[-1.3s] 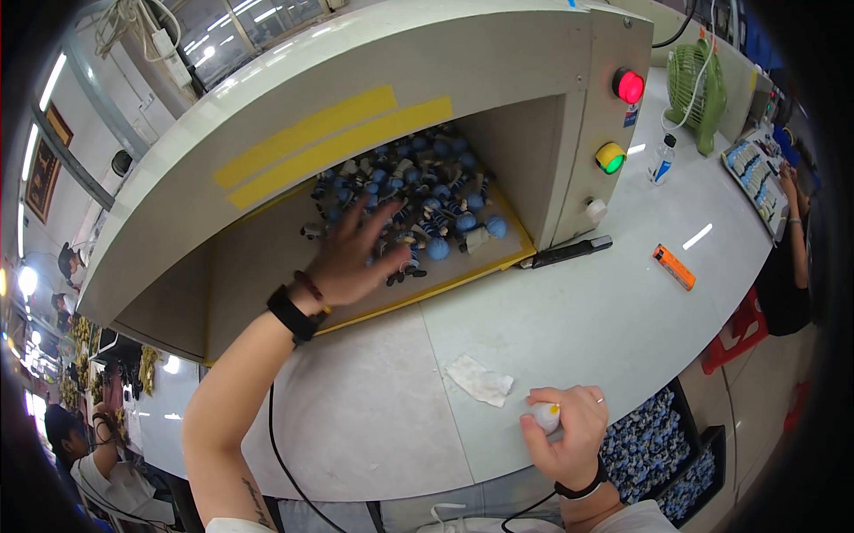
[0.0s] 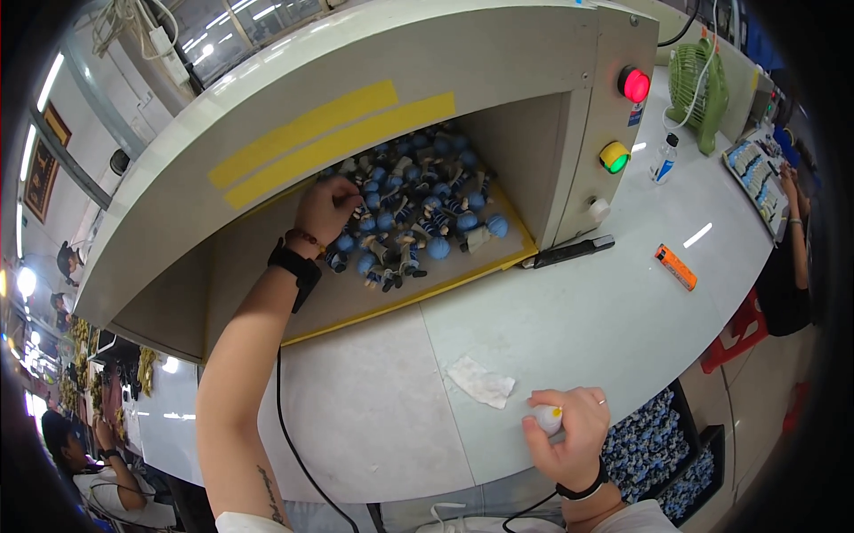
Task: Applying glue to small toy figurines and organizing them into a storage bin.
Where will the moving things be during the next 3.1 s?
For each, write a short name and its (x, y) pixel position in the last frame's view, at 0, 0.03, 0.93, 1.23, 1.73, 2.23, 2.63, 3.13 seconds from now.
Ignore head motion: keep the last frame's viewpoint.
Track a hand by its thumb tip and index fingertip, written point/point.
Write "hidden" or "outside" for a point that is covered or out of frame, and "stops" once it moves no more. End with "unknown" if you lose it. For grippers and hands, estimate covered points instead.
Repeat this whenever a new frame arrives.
small white glue bottle with yellow tip: (547, 418) (547, 417) (553, 412) (555, 413) (550, 412) (546, 411) (546, 403) (549, 396)
left hand: (354, 199)/(356, 190) (354, 198)/(356, 190) (373, 176)/(371, 155) (369, 177)/(351, 155) (342, 164)/(322, 154) (377, 211)/(373, 176) (369, 200)/(357, 166) (354, 227)/(331, 205)

